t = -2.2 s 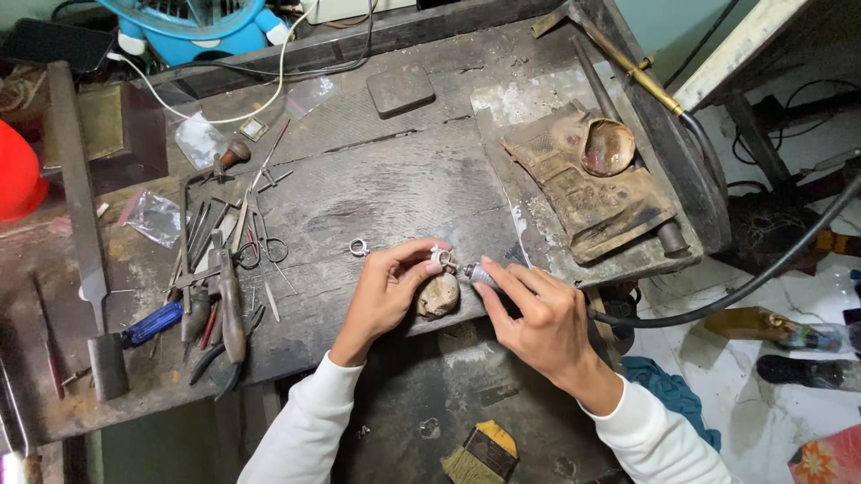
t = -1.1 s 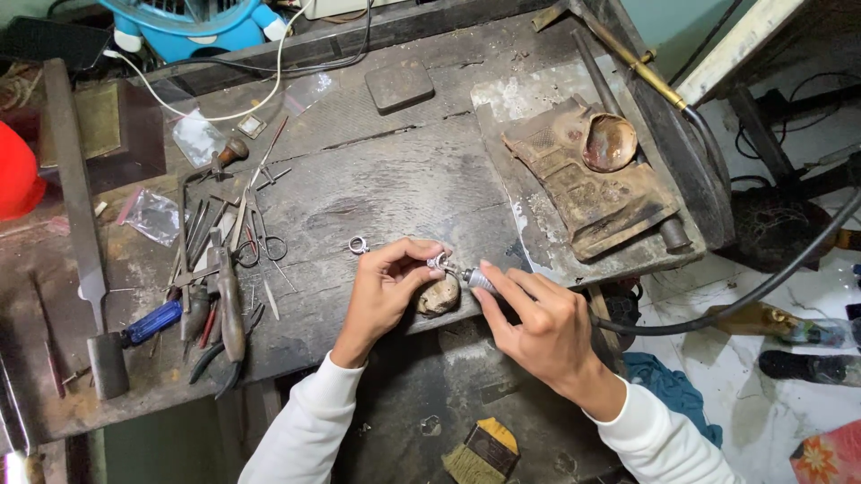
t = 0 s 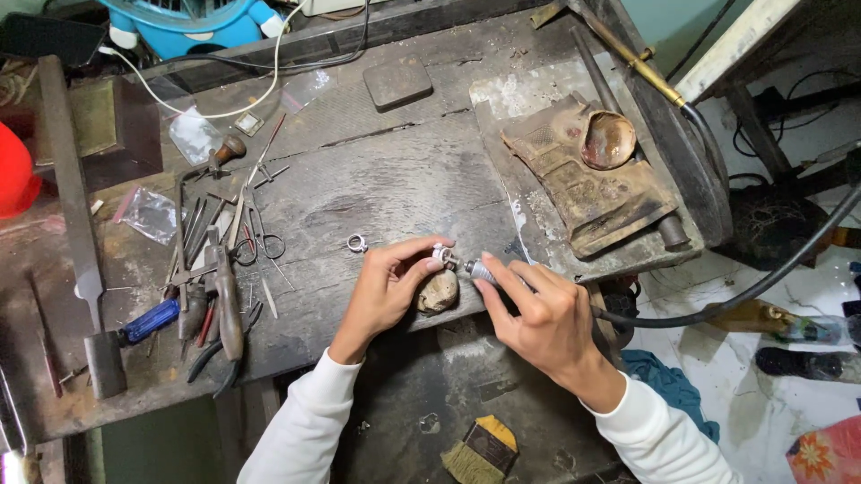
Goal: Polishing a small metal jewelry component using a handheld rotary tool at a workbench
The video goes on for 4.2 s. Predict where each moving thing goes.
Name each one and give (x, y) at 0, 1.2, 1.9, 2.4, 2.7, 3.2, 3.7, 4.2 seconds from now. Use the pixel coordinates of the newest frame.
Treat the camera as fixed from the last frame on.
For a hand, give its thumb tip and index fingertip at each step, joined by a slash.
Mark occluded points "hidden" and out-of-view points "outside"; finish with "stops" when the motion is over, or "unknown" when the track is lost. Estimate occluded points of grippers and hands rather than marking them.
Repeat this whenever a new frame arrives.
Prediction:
left hand: (443, 261)/(451, 243) (435, 256)/(447, 237) (437, 264)/(432, 249) (438, 266)/(428, 254) (438, 265)/(430, 251) (437, 258)/(444, 234) (438, 263)/(433, 248) (440, 268)/(429, 253)

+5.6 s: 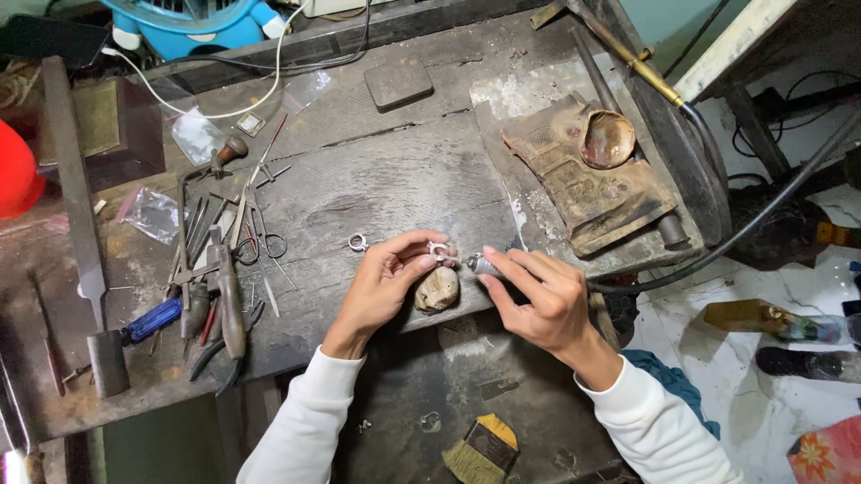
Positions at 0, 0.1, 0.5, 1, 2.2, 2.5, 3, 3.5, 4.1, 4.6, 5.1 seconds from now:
left hand: (438, 258)/(447, 236) (435, 254)/(444, 230) (435, 256)/(434, 223) (435, 267)/(427, 252) (435, 268)/(428, 252) (436, 266)/(436, 244) (435, 265)/(440, 243) (436, 265)/(441, 243) (435, 264)/(442, 243) (435, 267)/(436, 247) (434, 262)/(429, 241)

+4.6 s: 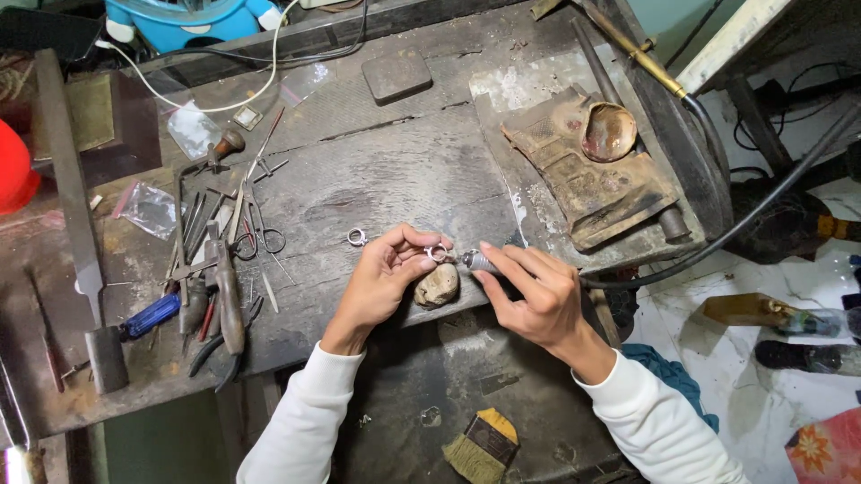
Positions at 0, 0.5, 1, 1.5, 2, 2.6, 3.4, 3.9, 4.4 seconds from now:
small silver ring: (437, 253) (433, 246) (424, 239) (423, 237) (423, 238) (419, 236) (428, 247) (436, 246) (436, 248)
left hand: (434, 262)/(436, 242) (434, 257)/(429, 236) (432, 247)/(429, 230) (429, 247)/(422, 224) (431, 248)/(420, 219) (422, 242)/(406, 209) (437, 253)/(432, 238) (437, 253)/(438, 231) (440, 251)/(441, 232)

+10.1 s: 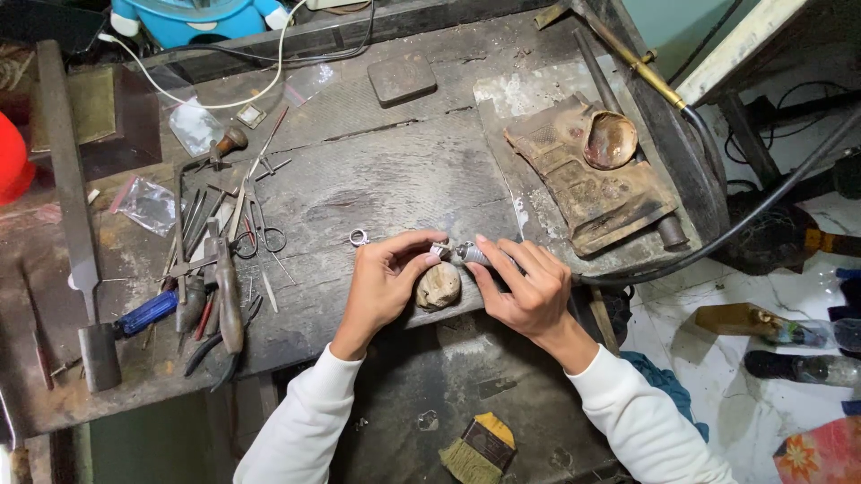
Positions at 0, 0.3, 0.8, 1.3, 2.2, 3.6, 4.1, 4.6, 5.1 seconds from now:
left hand: (440, 255)/(445, 236) (440, 255)/(445, 236) (440, 255)/(445, 237) (438, 255)/(428, 216) (433, 253)/(428, 227) (434, 255)/(423, 230) (441, 255)/(438, 232) (440, 255)/(438, 236) (435, 248)/(427, 213)

